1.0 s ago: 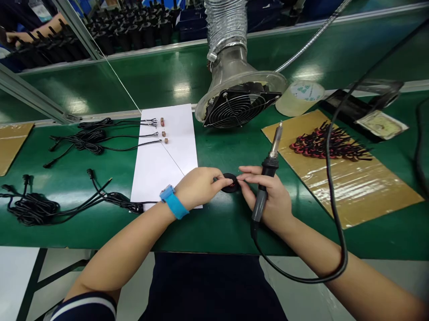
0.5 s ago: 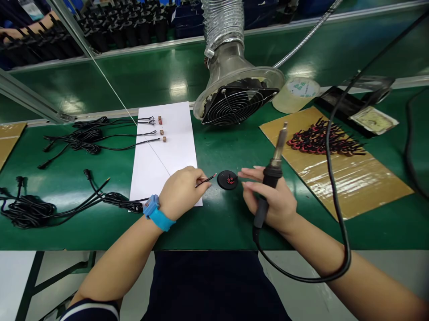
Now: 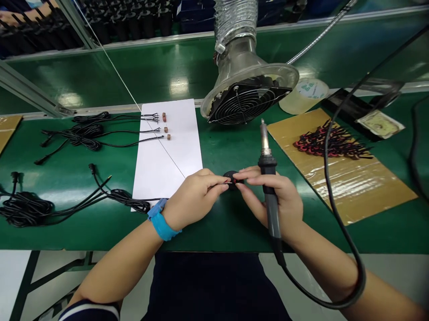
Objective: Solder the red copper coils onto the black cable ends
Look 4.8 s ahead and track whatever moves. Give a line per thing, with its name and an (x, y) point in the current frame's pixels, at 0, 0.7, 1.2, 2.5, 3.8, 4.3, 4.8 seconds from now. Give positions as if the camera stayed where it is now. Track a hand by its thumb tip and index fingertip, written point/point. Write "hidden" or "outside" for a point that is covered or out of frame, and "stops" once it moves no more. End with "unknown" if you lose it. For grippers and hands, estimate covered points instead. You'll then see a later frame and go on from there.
soldering iron: (269, 183) (275, 184) (275, 179) (284, 179) (316, 212) (313, 212) (293, 200)
small bundled black cable: (129, 200) (127, 200) (129, 200) (129, 201) (149, 192) stops
left hand: (226, 186)/(234, 183) (231, 189)/(230, 191) (226, 178)/(229, 176) (227, 177)/(233, 174) (230, 180)/(233, 188) stops
right hand: (241, 189)/(249, 184) (239, 188)/(256, 181) (233, 176)/(254, 172) (234, 172)/(267, 169) (286, 200)/(281, 193) (284, 200)/(279, 194) unknown

